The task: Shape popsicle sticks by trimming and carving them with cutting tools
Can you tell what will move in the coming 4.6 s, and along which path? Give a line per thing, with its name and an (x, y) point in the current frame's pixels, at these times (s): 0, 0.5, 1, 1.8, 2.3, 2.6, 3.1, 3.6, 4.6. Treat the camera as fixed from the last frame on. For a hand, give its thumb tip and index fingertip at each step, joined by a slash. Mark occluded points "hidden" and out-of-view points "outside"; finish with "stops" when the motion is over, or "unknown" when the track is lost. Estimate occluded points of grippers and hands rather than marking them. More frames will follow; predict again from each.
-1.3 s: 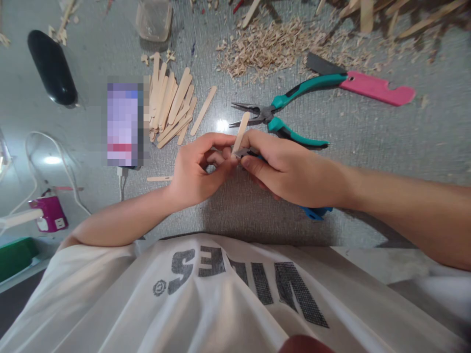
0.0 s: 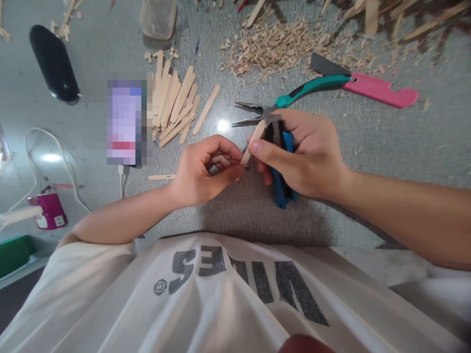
wooden popsicle stick: (253, 143) (253, 152) (253, 150) (250, 155) (256, 144) (245, 131) (237, 127) (239, 130) (242, 127)
blue utility knife: (281, 165) (279, 166) (280, 165) (275, 170) (279, 166) (277, 166) (279, 186) stops
left hand: (247, 169)/(236, 165) (240, 166)/(239, 172) (235, 160)/(236, 165) (238, 164)/(233, 172) (246, 168)/(245, 157) (247, 158)/(235, 159) (242, 155)/(232, 150) (247, 158)/(233, 153) (242, 157)/(240, 141)
right hand: (236, 144)/(257, 153) (236, 148)/(264, 152) (238, 145)/(266, 152) (242, 153)/(259, 160) (239, 145)/(263, 157) (262, 126)/(262, 152) (240, 158)/(262, 165) (239, 159)/(261, 168) (240, 156)/(255, 168)

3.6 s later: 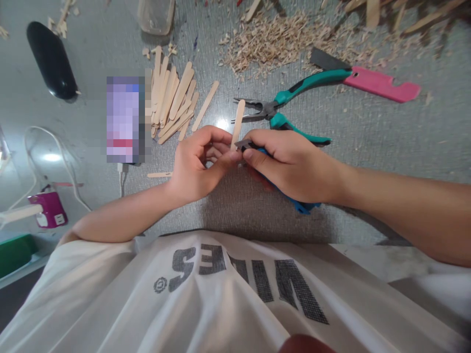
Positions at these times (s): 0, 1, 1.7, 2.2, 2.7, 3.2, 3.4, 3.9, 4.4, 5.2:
wooden popsicle stick: (238, 126) (241, 123) (243, 129) (243, 135) (243, 140) (242, 138) (240, 136) (239, 128) (239, 131) (241, 133)
blue utility knife: (280, 183) (280, 184) (288, 193) (293, 199) (303, 201) (300, 199) (293, 195) (282, 189) (280, 192) (280, 195)
left hand: (245, 154)/(232, 150) (241, 153)/(239, 137) (242, 162)/(243, 143) (246, 168)/(245, 156) (242, 164)/(246, 161) (245, 165)/(242, 158) (252, 165)/(232, 157) (247, 158)/(231, 145) (250, 158)/(230, 154) (249, 160)/(229, 159)
right hand: (238, 155)/(260, 164) (239, 153)/(254, 164) (243, 156)/(256, 169) (243, 159)/(258, 174) (243, 165)/(253, 178) (236, 165)/(254, 175) (238, 164)/(250, 176) (238, 158)/(250, 170) (239, 160)/(257, 172) (241, 162)/(260, 171)

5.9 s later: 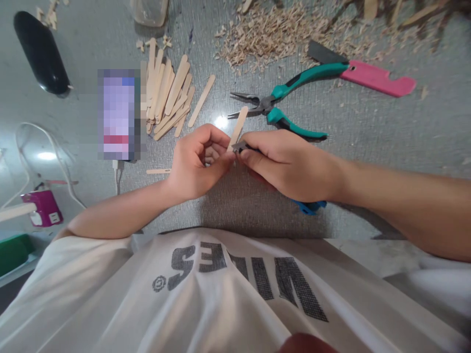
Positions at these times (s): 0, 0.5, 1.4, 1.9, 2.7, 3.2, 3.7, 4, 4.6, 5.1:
wooden popsicle stick: (238, 130) (237, 154) (238, 156) (241, 154) (239, 154) (238, 154) (242, 109) (213, 100) (231, 111) (231, 113)
blue utility knife: (281, 184) (283, 180) hidden hidden (318, 217) (296, 200) (251, 128) (249, 167) (260, 170) (262, 172)
left hand: (239, 156)/(223, 156) (223, 167)/(223, 150) (237, 170)/(249, 145) (239, 168)/(242, 148) (235, 165)/(244, 154) (238, 171)/(251, 145) (229, 138)/(223, 153) (221, 122)/(210, 137) (229, 135)/(214, 147) (232, 136)/(216, 144)
right hand: (240, 154)/(262, 164) (255, 155)/(251, 151) (257, 166)/(260, 165) (254, 165)/(261, 166) (254, 175)/(255, 185) (248, 169)/(253, 164) (243, 135)/(249, 143) (224, 118)/(233, 141) (229, 140)/(236, 159) (230, 140)/(236, 160)

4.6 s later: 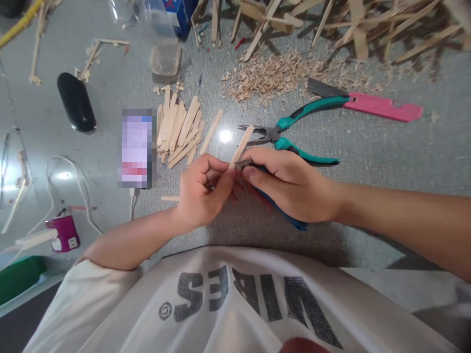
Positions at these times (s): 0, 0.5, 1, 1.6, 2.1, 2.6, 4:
blue utility knife: (274, 201) (277, 203) (281, 205) (293, 217) (296, 221) (287, 206) (283, 201)
left hand: (241, 169)/(226, 176) (245, 170)/(228, 174) (249, 166)/(225, 174) (252, 176)/(232, 178) (252, 178)/(231, 178) (257, 178)/(228, 177) (254, 171)/(230, 174)
right hand: (241, 171)/(249, 188) (242, 171)/(249, 189) (242, 170)/(247, 187) (237, 173)/(262, 190) (235, 173)/(258, 188) (239, 174)/(254, 184) (244, 171)/(257, 187)

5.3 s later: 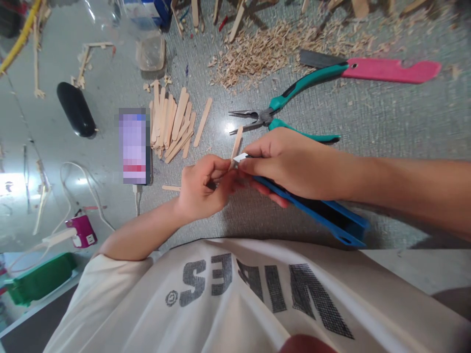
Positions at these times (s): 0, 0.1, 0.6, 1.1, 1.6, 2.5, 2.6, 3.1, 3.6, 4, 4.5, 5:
blue utility knife: (305, 204) (300, 201) (286, 191) (276, 183) (272, 181) (273, 183) (271, 183) (275, 185) stops
left hand: (240, 171)/(228, 178) (240, 170)/(227, 178) (241, 165)/(222, 170) (239, 164)/(221, 166) (237, 161)/(222, 164) (240, 161)/(223, 165) (240, 160)/(224, 164) (243, 163)/(224, 166) (243, 162)/(226, 164) (244, 164)/(226, 167) (241, 159)/(224, 163) (240, 161)/(226, 164)
right hand: (240, 169)/(258, 185) (241, 168)/(258, 184) (231, 165)/(249, 185) (226, 163)/(248, 181) (234, 158)/(251, 176) (234, 160)/(248, 180) (235, 159)/(250, 179) (236, 164)/(251, 183) (235, 161)/(256, 178) (234, 166)/(252, 182) (236, 160)/(252, 178) (233, 164)/(250, 179)

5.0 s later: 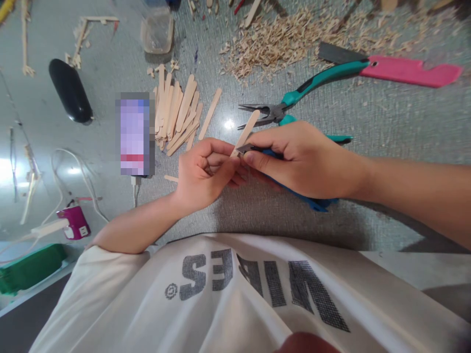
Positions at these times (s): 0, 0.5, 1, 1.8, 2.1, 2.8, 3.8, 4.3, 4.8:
wooden popsicle stick: (246, 133) (248, 135) (245, 131) (247, 133) (248, 131) (246, 131) (248, 128) (247, 127) (249, 124)

